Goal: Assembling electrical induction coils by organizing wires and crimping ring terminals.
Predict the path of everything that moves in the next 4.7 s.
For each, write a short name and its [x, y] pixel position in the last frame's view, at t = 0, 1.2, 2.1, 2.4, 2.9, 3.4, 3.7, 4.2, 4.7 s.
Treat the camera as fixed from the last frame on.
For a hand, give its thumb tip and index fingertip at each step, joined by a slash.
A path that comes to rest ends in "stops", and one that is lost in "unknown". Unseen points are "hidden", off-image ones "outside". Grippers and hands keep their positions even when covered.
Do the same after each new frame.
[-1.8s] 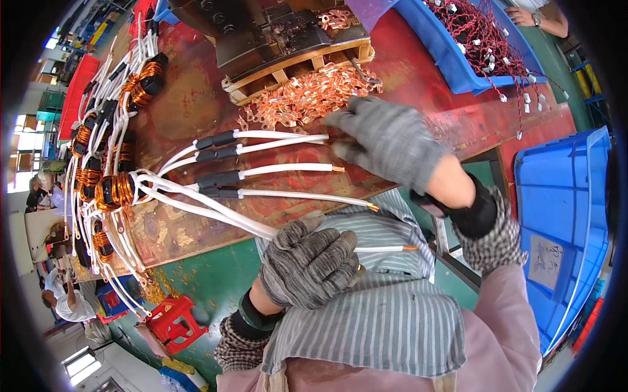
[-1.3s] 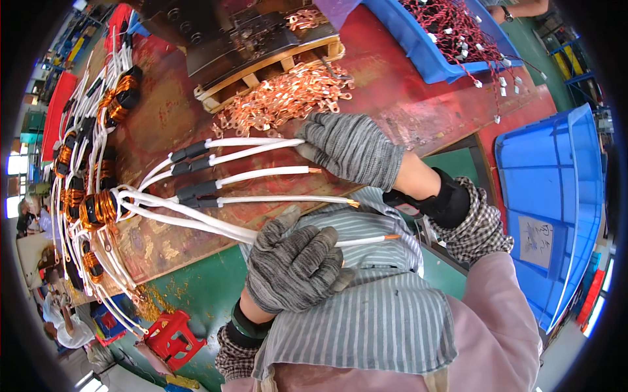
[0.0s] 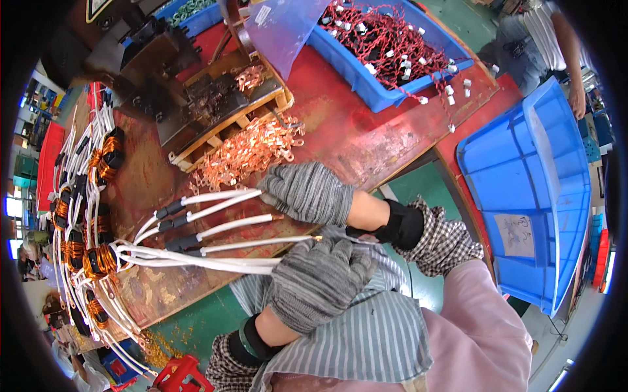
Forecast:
copper coil with white sleeved leads: [100, 261] [94, 263] [94, 266] [93, 268] [94, 267] [90, 276] [101, 267] [106, 269] [103, 272]
left hand: [358, 275]/[352, 257] [357, 279]/[347, 269] [355, 280]/[343, 268] [360, 280]/[343, 275] [359, 280]/[347, 271] [353, 280]/[343, 271] [362, 264]/[358, 248] [335, 285]/[341, 259] [114, 281]/[92, 250]
right hand: [267, 200]/[266, 187] [263, 203]/[264, 197] [259, 206]/[258, 194] [258, 205]/[257, 190] [257, 203]/[260, 190] [248, 205]/[253, 199] [271, 193]/[278, 201] [275, 188]/[284, 195] [291, 206]/[287, 187]

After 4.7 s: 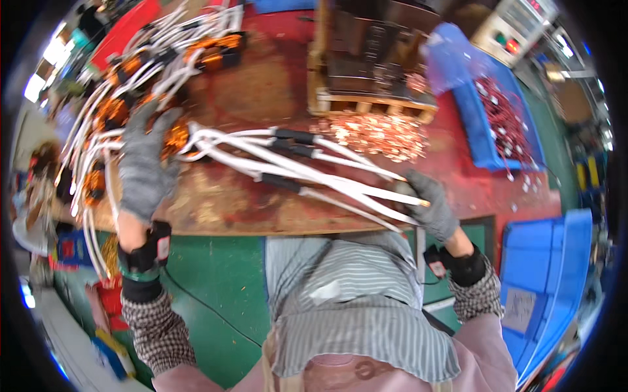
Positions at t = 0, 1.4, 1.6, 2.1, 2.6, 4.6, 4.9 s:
copper coil with white sleeved leads: [175, 140] [223, 116] [228, 119] [216, 124] [228, 120] [167, 139] [180, 130]
left hand: [169, 159]/[174, 111] [385, 165]/[388, 154] [389, 161]/[389, 150] [386, 158]/[389, 147] [392, 160]/[387, 151] [285, 226]/[295, 215] [301, 204]/[313, 179]
right hand: [401, 198]/[401, 182] [415, 209]/[414, 190] [411, 212]/[411, 199] [425, 226]/[433, 214] [445, 223]/[439, 224] [369, 152]/[376, 135] [368, 164]/[372, 149]

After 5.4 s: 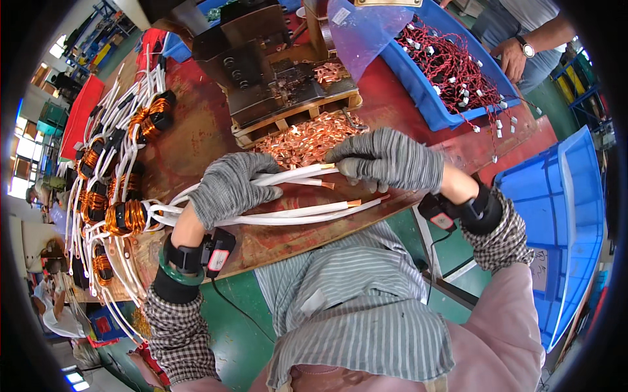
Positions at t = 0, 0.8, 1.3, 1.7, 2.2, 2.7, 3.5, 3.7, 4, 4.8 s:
copper coil with white sleeved leads: [128, 218] [126, 217] [127, 217] [127, 219] [126, 224] [143, 209] [122, 222] [124, 217] [124, 213] [120, 212]
left hand: [279, 194]/[273, 176] [279, 199]/[272, 177] [283, 194]/[276, 176] [280, 179]/[271, 168] [283, 189]/[277, 173] [134, 232]/[107, 196] [120, 231]/[102, 215] [115, 224]/[101, 208] [122, 218]/[104, 187] [247, 170]/[245, 148]
right hand: [346, 171]/[334, 167] [358, 172]/[351, 152] [337, 196]/[332, 180] [360, 157]/[348, 137] [321, 176]/[331, 186] [330, 163]/[347, 178] [259, 164]/[271, 153] [255, 142]/[277, 139] [271, 122]/[283, 132] [371, 120]/[376, 115]

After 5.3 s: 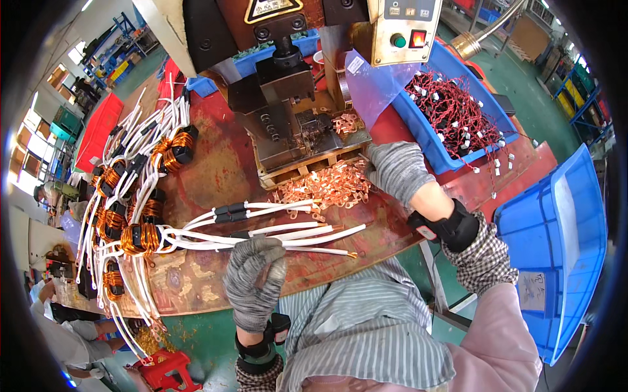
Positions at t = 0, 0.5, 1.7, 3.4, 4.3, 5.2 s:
metal hex key: [368, 160] [403, 195] [325, 76] [223, 106] [316, 73] [280, 47]
left hand: [284, 262]/[281, 251] [346, 240]/[343, 224] [300, 44]/[308, 55] [253, 155]/[265, 148] [270, 57]/[298, 58] [270, 52]/[277, 63]
right hand: [371, 167]/[378, 160] [370, 222]/[363, 219] [353, 94]/[335, 89] [244, 109]/[259, 93] [354, 109]/[330, 89] [300, 136]/[289, 135]

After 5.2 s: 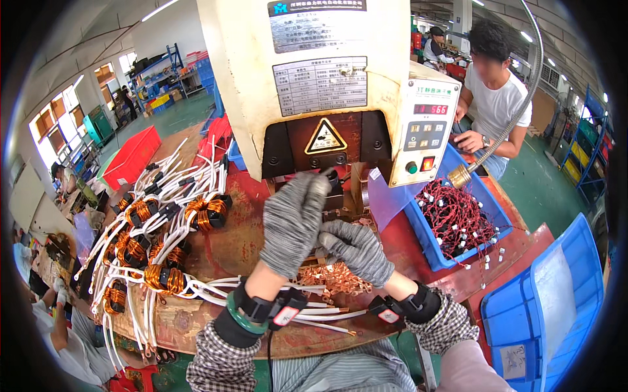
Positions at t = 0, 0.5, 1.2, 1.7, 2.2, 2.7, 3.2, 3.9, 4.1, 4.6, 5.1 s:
metal hex key: [325, 173] [343, 201] [341, 185] [327, 160] [259, 213] [331, 231] [348, 296] hidden hidden hidden hidden
left hand: [318, 177]/[319, 181] [314, 181]/[328, 183] [315, 172]/[328, 176] [299, 168]/[315, 162] [279, 220]/[292, 213] [314, 247]/[316, 233] [320, 310]/[323, 297] [195, 279]/[189, 266] [198, 278]/[192, 274] [202, 278]/[196, 277] [205, 275]/[199, 271]
right hand: [326, 237]/[317, 233] [369, 214]/[359, 226] [379, 190]/[366, 189] [349, 132]/[346, 123] [290, 204]/[293, 196] [350, 241]/[349, 227] [373, 299]/[375, 282] [381, 254]/[390, 250] [386, 237]/[382, 225] [318, 189]/[326, 166] [327, 167]/[339, 149]

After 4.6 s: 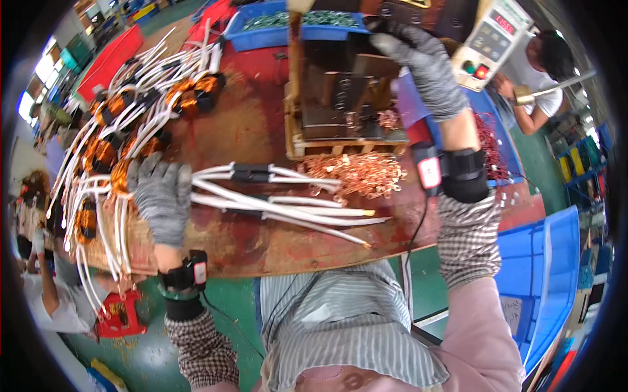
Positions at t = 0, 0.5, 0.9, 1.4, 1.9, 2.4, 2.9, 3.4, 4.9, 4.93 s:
copper coil with white sleeved leads: [132, 176] [137, 172] [136, 171] [134, 172] [133, 173] [134, 173] [137, 170] [136, 170] [145, 174] [145, 174]
left hand: [188, 168]/[180, 168] [192, 163]/[184, 160] [188, 165]/[180, 162] [186, 164]/[178, 162] [185, 167]/[177, 162] [185, 165]/[178, 163] [186, 165]/[179, 163] [186, 167]/[177, 162] [246, 227]/[234, 225] [248, 226]/[234, 228]
right hand: [373, 54]/[380, 36] [382, 36]/[394, 26] [391, 41]/[388, 31] [388, 39]/[385, 28] [387, 42]/[385, 30] [389, 41]/[392, 30] [383, 36]/[387, 27] [417, 36]/[405, 31] [319, 195]/[318, 183] [321, 198]/[320, 186]

